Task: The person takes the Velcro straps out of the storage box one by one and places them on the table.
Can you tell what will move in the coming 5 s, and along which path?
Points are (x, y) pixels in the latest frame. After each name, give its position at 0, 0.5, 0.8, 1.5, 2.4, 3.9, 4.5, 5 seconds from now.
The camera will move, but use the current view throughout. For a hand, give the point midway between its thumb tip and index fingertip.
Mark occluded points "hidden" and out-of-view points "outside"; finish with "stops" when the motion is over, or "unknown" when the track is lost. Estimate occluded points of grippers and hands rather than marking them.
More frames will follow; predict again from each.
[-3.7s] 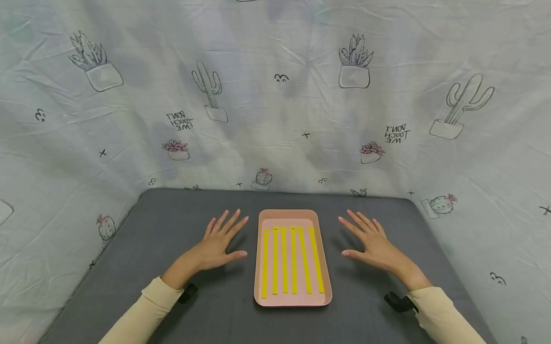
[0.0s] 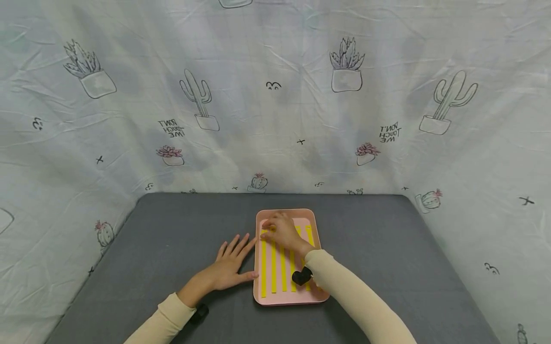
yellow Velcro strap: (264, 263) (264, 263) (264, 263) (264, 263) (263, 261) (261, 254) (259, 249) (259, 241)
right hand: (258, 233) (258, 234) (258, 235) (259, 239) (260, 234) (256, 223) (255, 216) (256, 209)

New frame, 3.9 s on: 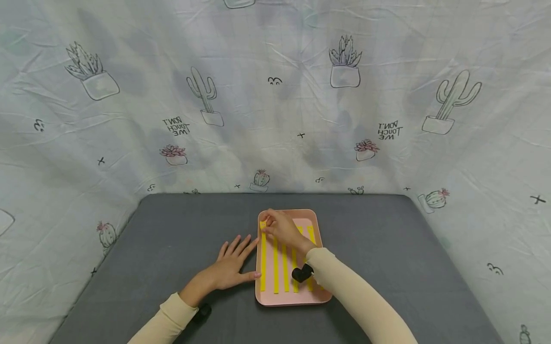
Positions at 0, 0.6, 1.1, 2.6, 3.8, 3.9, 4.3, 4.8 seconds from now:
yellow Velcro strap: (263, 257) (261, 252) (262, 245) (308, 224) (336, 250) (336, 252) (335, 261) (334, 264)
right hand: (258, 226) (257, 219) (258, 212) (310, 189) (335, 216) (335, 218) (332, 228) (331, 230)

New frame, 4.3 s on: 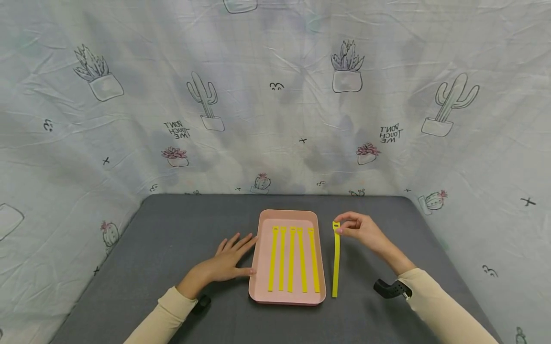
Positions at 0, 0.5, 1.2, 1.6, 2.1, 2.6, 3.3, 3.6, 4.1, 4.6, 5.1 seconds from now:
right hand: (334, 228) (333, 230) (326, 231) (324, 232) (322, 234) (321, 234) (322, 232) (324, 224) (320, 211) (303, 203) (284, 210)

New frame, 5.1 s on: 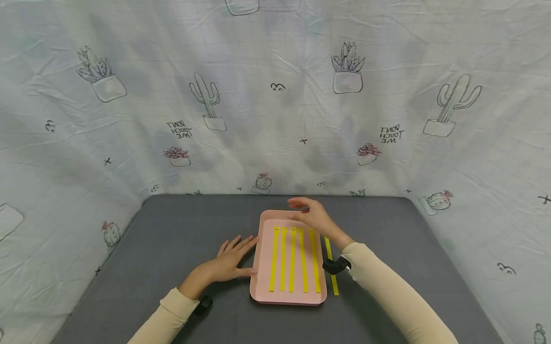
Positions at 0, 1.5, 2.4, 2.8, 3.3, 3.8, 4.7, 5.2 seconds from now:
right hand: (286, 209) (273, 222) (272, 229) (272, 229) (272, 230) (271, 231) (272, 230) (270, 226)

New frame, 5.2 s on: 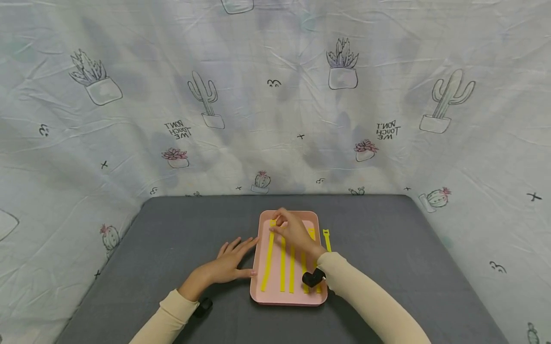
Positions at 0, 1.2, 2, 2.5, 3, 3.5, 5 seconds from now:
yellow Velcro strap: (269, 255) (263, 240) (263, 234) (265, 230) (271, 227) (283, 214) (330, 239)
right hand: (268, 226) (261, 212) (260, 206) (262, 203) (270, 198) (287, 185) (333, 207)

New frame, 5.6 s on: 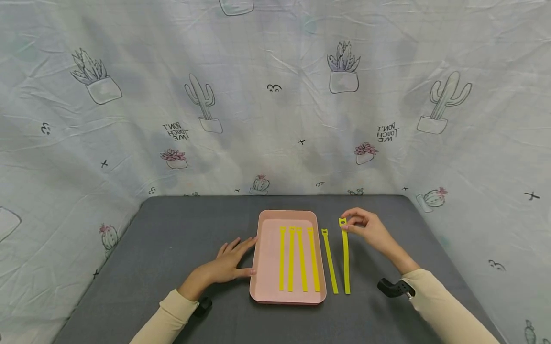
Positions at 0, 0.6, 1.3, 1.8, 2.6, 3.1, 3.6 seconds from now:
right hand: (341, 224) (338, 225) (336, 229) (334, 230) (328, 228) stops

